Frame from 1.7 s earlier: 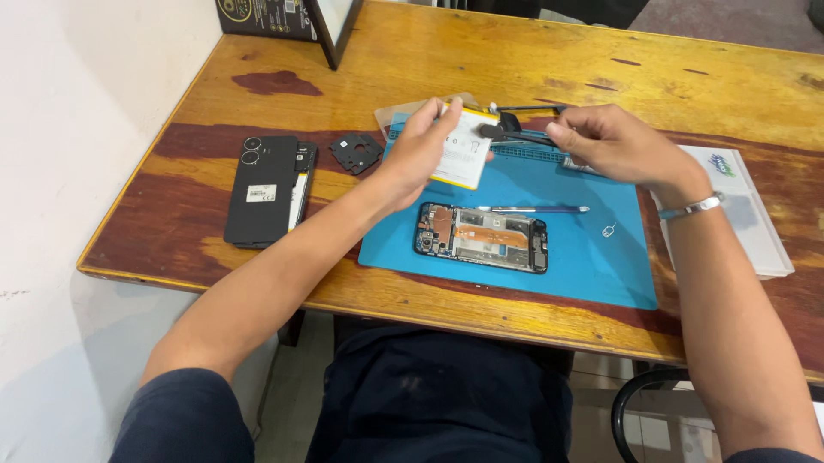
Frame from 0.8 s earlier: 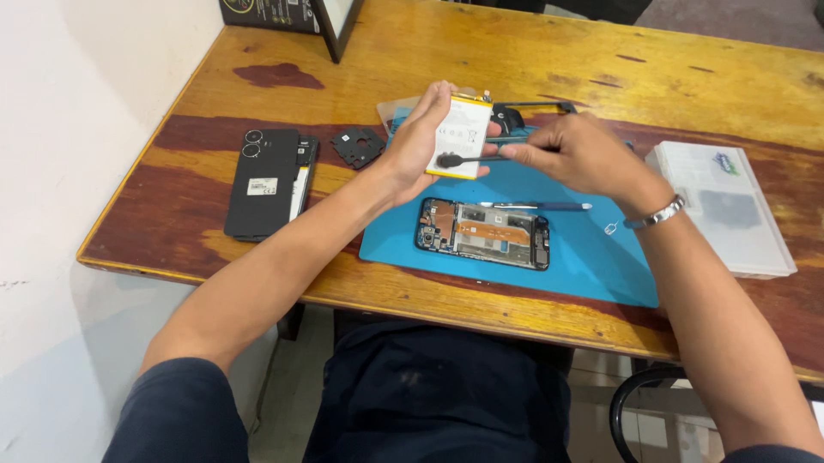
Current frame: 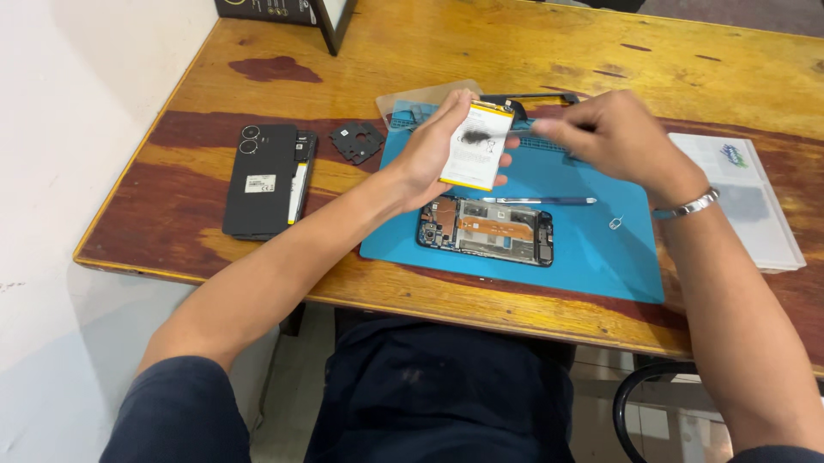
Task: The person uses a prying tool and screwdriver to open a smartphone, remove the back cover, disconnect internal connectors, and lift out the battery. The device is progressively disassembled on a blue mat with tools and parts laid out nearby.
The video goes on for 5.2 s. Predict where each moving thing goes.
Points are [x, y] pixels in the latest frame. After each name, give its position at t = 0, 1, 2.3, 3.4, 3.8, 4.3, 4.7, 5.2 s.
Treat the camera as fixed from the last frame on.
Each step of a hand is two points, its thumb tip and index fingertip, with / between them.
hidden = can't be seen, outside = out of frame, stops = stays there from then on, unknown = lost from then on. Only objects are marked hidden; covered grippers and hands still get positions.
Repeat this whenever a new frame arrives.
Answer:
white phone battery with yellow edges: [476, 145] [459, 131] [452, 142] [458, 154] [458, 151] [466, 157] [483, 158] [449, 120]
black cleaning brush: [525, 131] [551, 146] [511, 152] [500, 126] [512, 117] [523, 114] [571, 72] [506, 136]
left hand: [462, 93]/[493, 108] [456, 79]/[480, 96] [426, 77]/[467, 92] [419, 66]/[480, 94] [420, 66]/[475, 96] [432, 65]/[490, 107] [489, 131]/[495, 125] [462, 128]/[441, 63]
right hand: [530, 135]/[548, 144] [556, 147]/[585, 160] [524, 147]/[562, 164] [514, 125]/[542, 142] [518, 121]/[537, 131] [536, 108]/[540, 133] [585, 65]/[581, 127] [517, 133]/[544, 160]

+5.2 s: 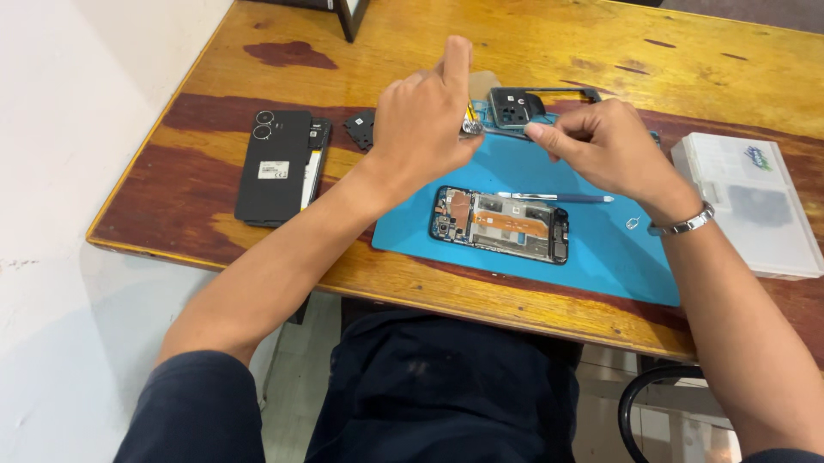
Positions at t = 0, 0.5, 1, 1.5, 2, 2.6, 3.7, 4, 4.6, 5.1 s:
white phone battery with yellow edges: [466, 116] [465, 116] [469, 108] [468, 102] [458, 94] [489, 116] [466, 132] [469, 142] [452, 137] [458, 166]
black cleaning brush: [523, 134] [536, 131] [552, 132] [555, 113] [559, 118] [552, 123] [531, 107] [525, 132] [534, 164] [496, 199]
left hand: [479, 124]/[461, 57] [494, 123]/[472, 64] [509, 125]/[461, 64] [500, 90]/[464, 62] [500, 102]/[459, 50] [518, 145]/[497, 80] [462, 72]/[478, 90] [465, 82]/[488, 98] [464, 102]/[468, 100] [469, 143]/[469, 125]
right hand: [535, 131]/[560, 160] [549, 131]/[585, 160] [564, 130]/[585, 152] [570, 112]/[585, 141] [578, 111]/[602, 128] [529, 138]/[531, 137] [537, 132]/[556, 146] [538, 142]/[566, 161] [533, 205]/[549, 194] [515, 215]/[510, 207]

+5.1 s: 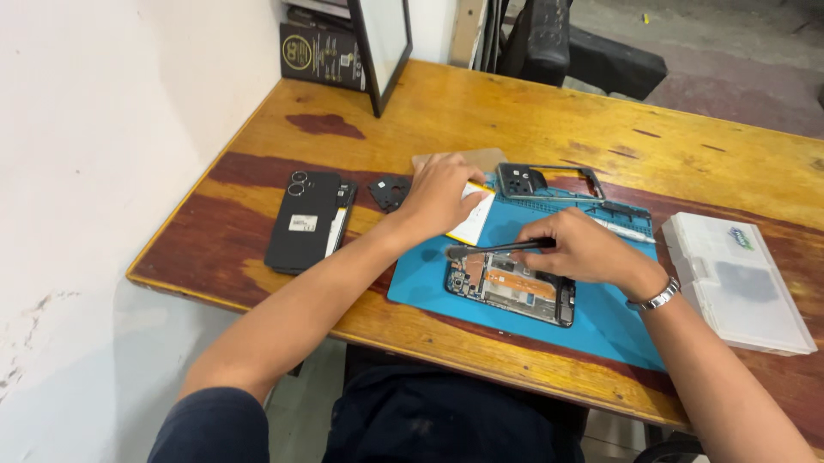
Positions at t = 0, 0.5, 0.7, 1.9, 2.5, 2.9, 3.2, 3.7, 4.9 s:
black cleaning brush: [505, 247] [503, 237] [499, 241] [522, 249] [534, 252] [528, 247] [535, 234] [526, 251] [520, 238]
left hand: [482, 196]/[482, 180] [480, 211]/[485, 178] [484, 211]/[489, 179] [456, 307]/[478, 245] [458, 306]/[479, 246] [457, 305]/[479, 245] [456, 305]/[479, 245] [454, 304]/[480, 243] [447, 302]/[482, 240]
right hand: [522, 264]/[517, 256] [535, 246]/[522, 233] [536, 246]/[521, 234] [533, 248]/[576, 260] [537, 254]/[586, 260] [536, 247]/[576, 252] [537, 241]/[571, 247] [532, 255]/[572, 258] [522, 240]/[561, 254]

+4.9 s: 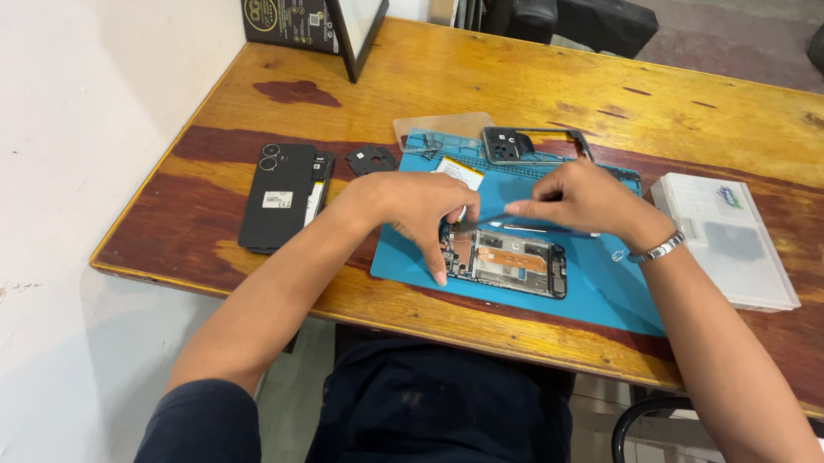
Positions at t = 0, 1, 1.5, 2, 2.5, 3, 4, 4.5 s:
black cleaning brush: [509, 215] [552, 224] [570, 183] [531, 202] stops
blue and silver prying tool: [545, 229] [545, 229] [545, 229] [537, 228] [539, 222] [534, 205] [562, 130] [604, 95]
left hand: [435, 285]/[469, 219] [423, 267]/[435, 211] [430, 271]/[435, 209] [459, 201]/[436, 204] [464, 203]/[445, 200] [479, 202]/[483, 177] [478, 149]/[471, 145] [447, 78]/[447, 83]
right hand: [511, 217]/[551, 229] [524, 222]/[570, 238] [551, 189]/[573, 193] [539, 228]/[534, 217] [542, 232]/[541, 222] [532, 218]/[518, 201] [576, 127]/[575, 131] [631, 82]/[626, 98]

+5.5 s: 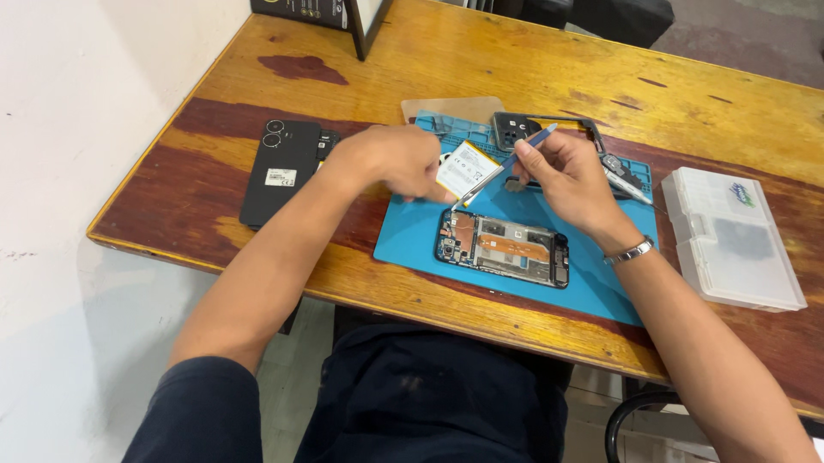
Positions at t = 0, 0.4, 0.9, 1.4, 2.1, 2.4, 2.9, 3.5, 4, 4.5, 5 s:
blue and silver prying tool: [505, 166] [505, 166] [502, 170] [522, 154] [570, 126] [569, 128] [566, 129] [567, 132] [582, 149] [564, 168] [564, 178]
left hand: [446, 206]/[408, 197] [439, 231]/[404, 195] [439, 232]/[405, 195] [442, 226]/[423, 198] [455, 209]/[452, 202] [446, 211]/[447, 205] [442, 208]/[446, 205] [450, 218]/[445, 210] [460, 218]/[450, 204] [456, 201]/[455, 195] [457, 204]/[458, 200]
right hand: [520, 149]/[515, 160] [520, 144]/[515, 161] [515, 144]/[518, 171] [542, 129]/[541, 155] [597, 102]/[592, 130] [596, 103]/[590, 130] [589, 104]/[588, 135] [586, 107]/[580, 136] [595, 113]/[590, 133] [568, 132]/[561, 153] [555, 142]/[549, 161]

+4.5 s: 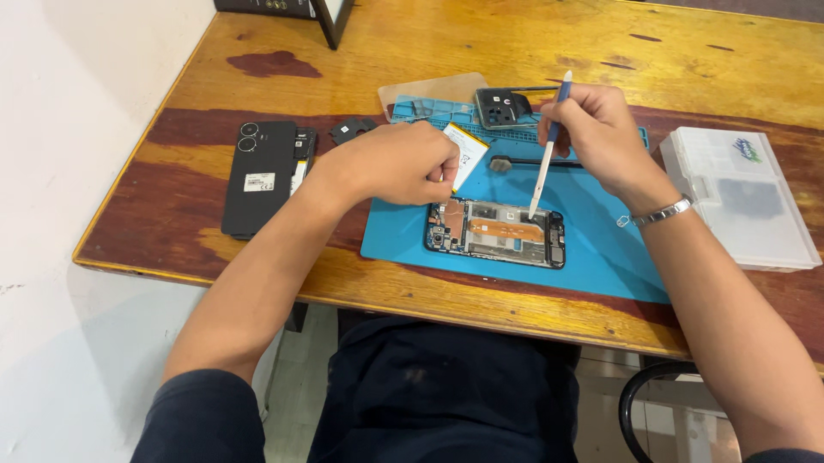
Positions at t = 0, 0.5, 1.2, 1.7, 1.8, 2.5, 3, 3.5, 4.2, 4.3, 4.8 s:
blue and silver prying tool: [551, 143] [551, 154] [501, 192] [537, 149] [524, 150] [522, 144] [509, 158] [510, 147] stops
left hand: [439, 189]/[438, 183] [440, 192]/[441, 187] [458, 166]/[459, 160] [456, 194]/[455, 164] [453, 225]/[455, 176] [433, 259]/[457, 195] [432, 259]/[454, 194] [433, 257]/[457, 194] [434, 257]/[454, 196] [434, 257]/[453, 196] [413, 247]/[441, 186]
right hand: [550, 104]/[545, 127] [537, 117]/[532, 137] [487, 209]/[485, 209] [512, 131]/[509, 144] [508, 133]/[506, 137] [512, 120]/[525, 120] [499, 162]/[501, 153] [507, 117]/[508, 130] [512, 118]/[507, 140] [512, 118]/[508, 141] [514, 112]/[510, 134]

